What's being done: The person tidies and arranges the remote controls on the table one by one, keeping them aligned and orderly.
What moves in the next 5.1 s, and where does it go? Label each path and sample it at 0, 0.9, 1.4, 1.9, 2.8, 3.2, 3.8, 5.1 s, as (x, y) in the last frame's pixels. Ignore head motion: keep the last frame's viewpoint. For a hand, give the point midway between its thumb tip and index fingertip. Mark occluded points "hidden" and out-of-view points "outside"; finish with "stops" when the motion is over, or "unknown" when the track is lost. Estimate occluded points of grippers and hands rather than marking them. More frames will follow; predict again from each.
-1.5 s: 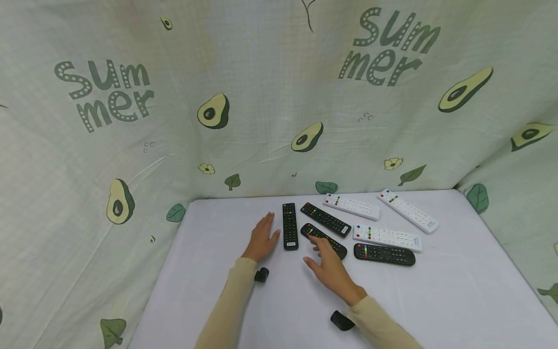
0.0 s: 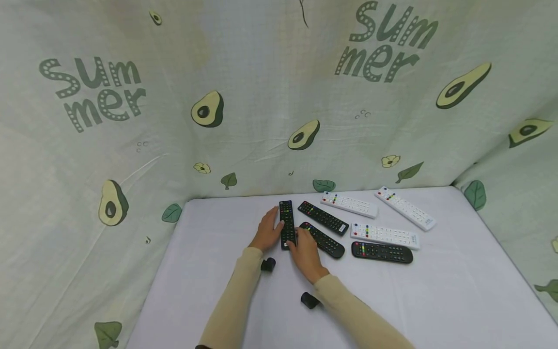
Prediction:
black rectangular remote with white label: (287, 225) (284, 231) (282, 239) (281, 246) (269, 263) (260, 271) (250, 275) (245, 274)
left hand: (280, 215) (275, 213) (269, 218) (264, 223) (256, 237) (248, 244) (243, 246) (251, 240)
right hand: (293, 238) (294, 246) (294, 253) (295, 261) (281, 279) (269, 289) (256, 293) (288, 278)

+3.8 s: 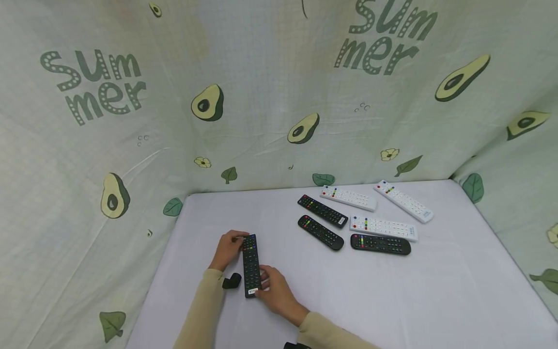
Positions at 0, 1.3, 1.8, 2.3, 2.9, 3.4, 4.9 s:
black rounded remote: (321, 233) (321, 233) (321, 233) (321, 233) (321, 233) (320, 234) (295, 257)
left hand: (243, 239) (251, 234) (280, 230) (294, 227) (302, 226) (305, 227) (283, 232)
right hand: (257, 284) (288, 270) (338, 253) (345, 248) (341, 240) (340, 242) (306, 273)

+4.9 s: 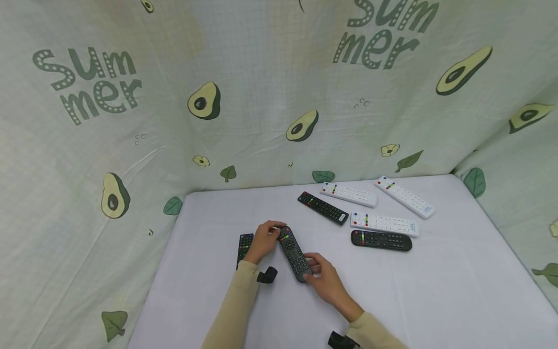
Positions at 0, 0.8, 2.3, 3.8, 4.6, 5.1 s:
black rounded remote: (295, 255) (277, 261) (270, 256) stops
left hand: (283, 230) (272, 235) (277, 233) (343, 245) (358, 246) (359, 245)
right hand: (306, 270) (280, 278) (287, 270) (419, 246) (417, 247) (413, 247)

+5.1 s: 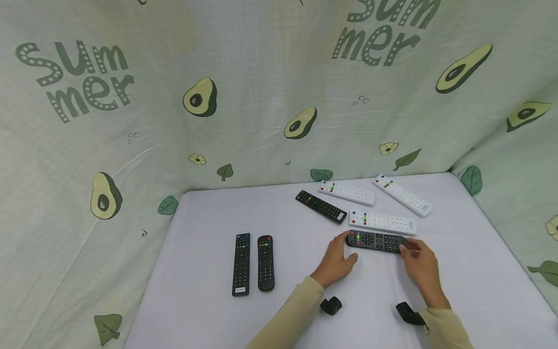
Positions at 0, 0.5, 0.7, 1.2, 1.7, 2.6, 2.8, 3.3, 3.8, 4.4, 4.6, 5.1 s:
black rounded remote: (377, 241) (357, 244) (348, 246) (328, 253) (312, 260) (298, 262) stops
left hand: (357, 244) (335, 235) (327, 233) (311, 232) (302, 233) (294, 234) (294, 233) (294, 234) (303, 235) (331, 237) (337, 239) (349, 239)
right hand: (412, 246) (387, 253) (375, 257) (348, 272) (325, 281) (300, 277) (298, 275) (296, 275) (318, 268) (383, 245) (401, 241) (425, 234)

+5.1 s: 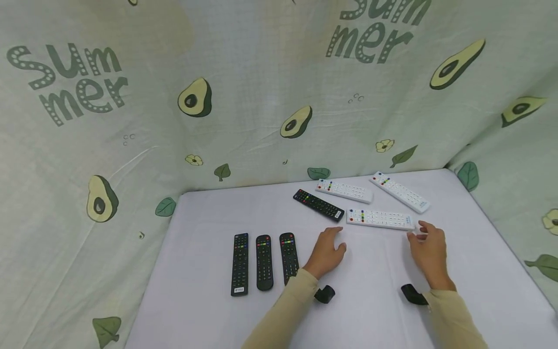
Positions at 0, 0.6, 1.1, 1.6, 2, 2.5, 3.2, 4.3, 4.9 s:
white remote: (380, 219) (380, 219) (381, 222) (384, 227) (376, 230) (356, 238) (337, 250) (320, 262) (319, 264)
left hand: (347, 238) (356, 234) (362, 235) (361, 236) (350, 231) (329, 226) (316, 224) (311, 228) (313, 232)
right hand: (423, 231) (422, 222) (421, 226) (425, 234) (414, 241) (387, 256) (355, 275) (330, 283) (329, 283)

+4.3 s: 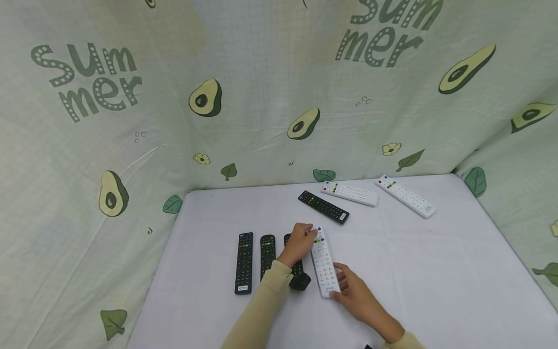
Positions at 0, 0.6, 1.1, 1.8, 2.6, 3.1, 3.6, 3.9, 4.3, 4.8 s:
black rectangular remote with white label: (323, 207) (323, 207) (323, 207) (323, 207) (323, 209) (324, 212) (333, 216) (343, 226) (350, 238) (354, 248)
left hand: (316, 229) (318, 233) (317, 226) (307, 209) (299, 196) (300, 197) (308, 201) (316, 207) (324, 216) (333, 221)
right hand: (334, 284) (333, 284) (353, 233) (349, 215) (349, 218) (349, 220) (360, 228) (370, 240) (376, 257) (374, 272)

